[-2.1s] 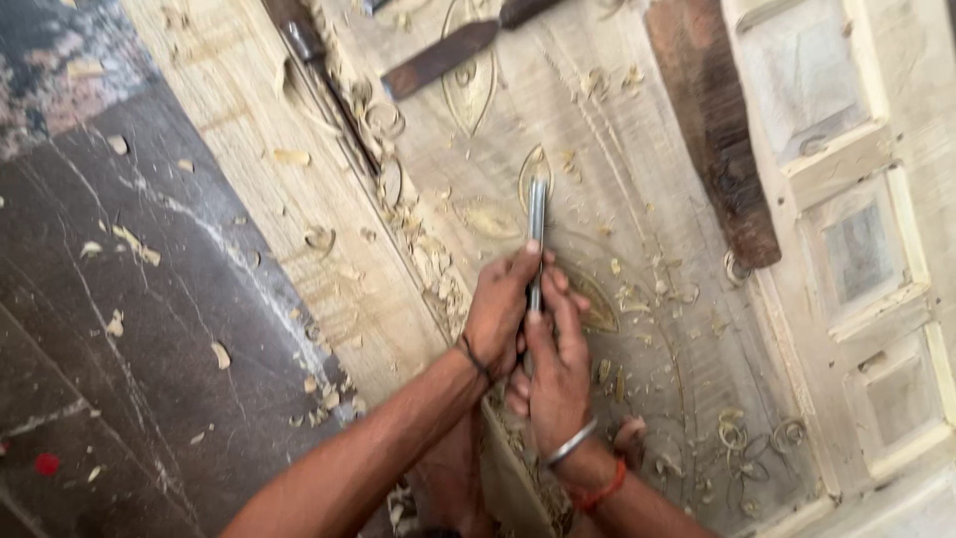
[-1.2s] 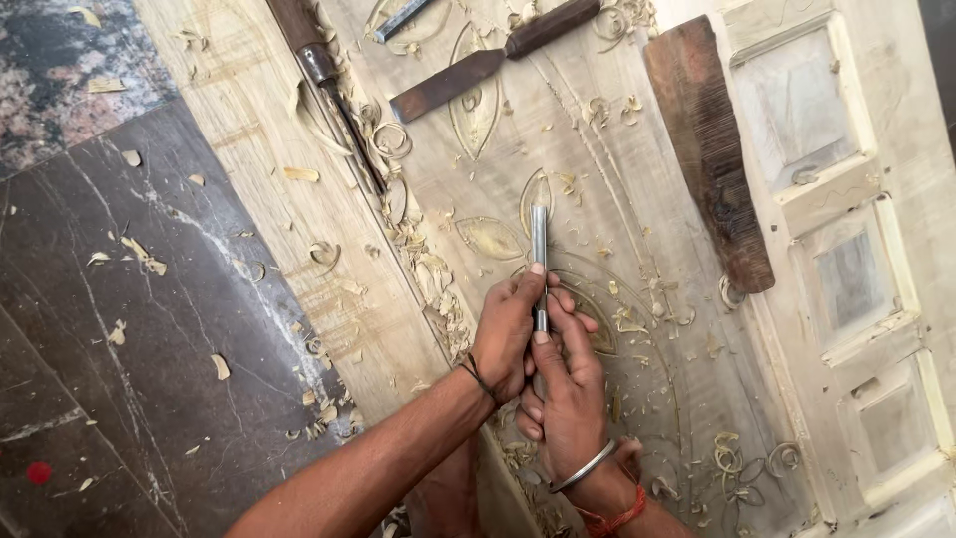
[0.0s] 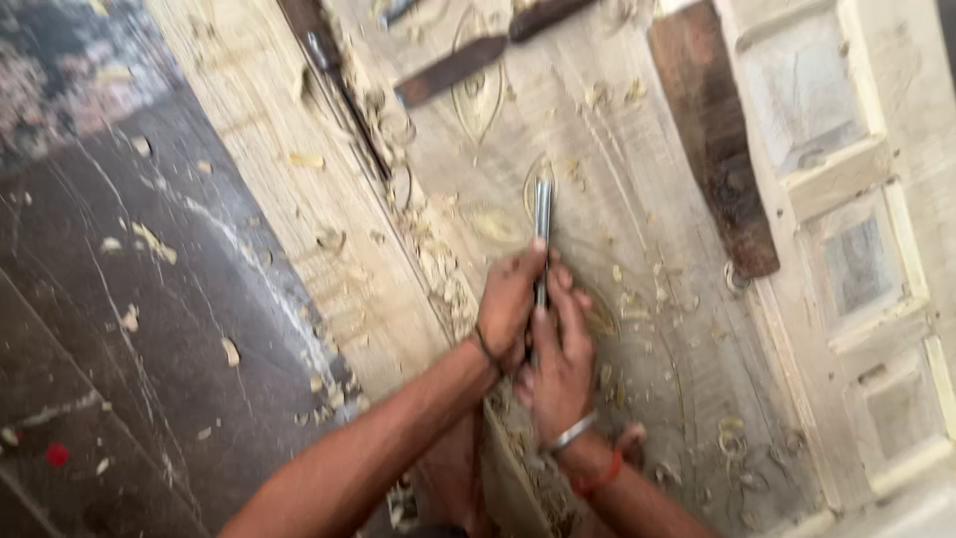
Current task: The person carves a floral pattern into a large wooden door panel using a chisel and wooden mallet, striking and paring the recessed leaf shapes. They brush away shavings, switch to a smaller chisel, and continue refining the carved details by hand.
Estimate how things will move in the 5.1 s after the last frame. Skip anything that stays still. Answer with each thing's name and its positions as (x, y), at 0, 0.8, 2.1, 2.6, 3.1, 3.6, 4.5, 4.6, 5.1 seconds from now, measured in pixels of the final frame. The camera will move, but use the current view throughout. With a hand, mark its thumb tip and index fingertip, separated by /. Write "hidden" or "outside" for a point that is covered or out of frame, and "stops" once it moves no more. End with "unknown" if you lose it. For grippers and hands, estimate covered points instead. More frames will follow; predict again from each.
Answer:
wide steel gouge with wooden handle: (541, 284) (543, 272) (549, 294) (543, 293) (543, 288) (538, 288) (537, 305) (537, 308) (529, 305)
left hand: (537, 244)/(555, 263) (535, 236)/(557, 256) (537, 256)/(566, 272) (533, 252)/(557, 269) (533, 240)/(557, 257) (531, 237)/(552, 256) (537, 259)/(555, 285) (537, 260)/(556, 287) (529, 247)/(547, 274)
right hand: (546, 310)/(548, 276) (549, 314)/(554, 276) (548, 335)/(552, 292) (543, 334)/(550, 286) (542, 325)/(546, 283) (534, 317)/(543, 275) (544, 334)/(540, 303) (539, 331)/(531, 299) (531, 318)/(529, 287)

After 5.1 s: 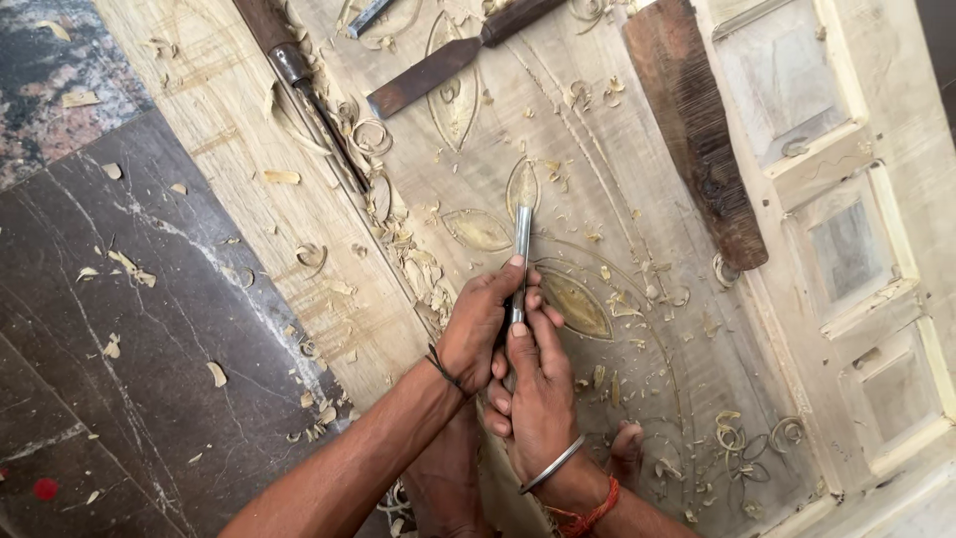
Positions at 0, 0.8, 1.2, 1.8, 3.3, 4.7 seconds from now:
wide steel gouge with wooden handle: (517, 308) (522, 297) (531, 276) (533, 278) (746, 202) outside
left hand: (514, 248)/(534, 275) (517, 238)/(541, 265) (522, 231)/(548, 257) (523, 231)/(549, 252) (540, 278)/(574, 229) (496, 294)/(495, 265)
right hand: (519, 321)/(516, 289) (524, 307)/(522, 278) (531, 297)/(526, 274) (537, 294)/(521, 279) (756, 220)/(720, 219) (884, 21)/(874, 49)

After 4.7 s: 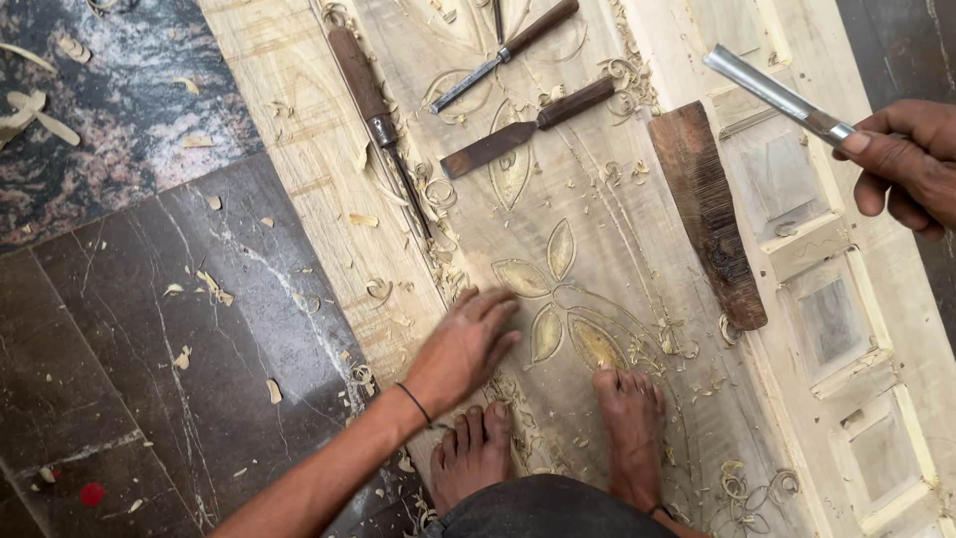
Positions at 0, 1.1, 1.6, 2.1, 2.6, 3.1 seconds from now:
wide steel gouge with wooden handle: (825, 126) (698, 143) (709, 162) stops
narrow chisel with wooden handle: (503, 55) (504, 62) (507, 91) (508, 114) (673, 260) (636, 340)
left hand: (516, 340)/(516, 313) (461, 79)/(466, 73) (453, 473)/(446, 441) (449, 437)/(441, 404) (612, 328)/(643, 304) (609, 303)/(607, 283)
right hand: (853, 140)/(845, 159) (719, 210)/(727, 191) (744, 230)/(755, 207) (749, 242)/(757, 212) (798, 254)/(755, 242) (658, 377)/(642, 351)

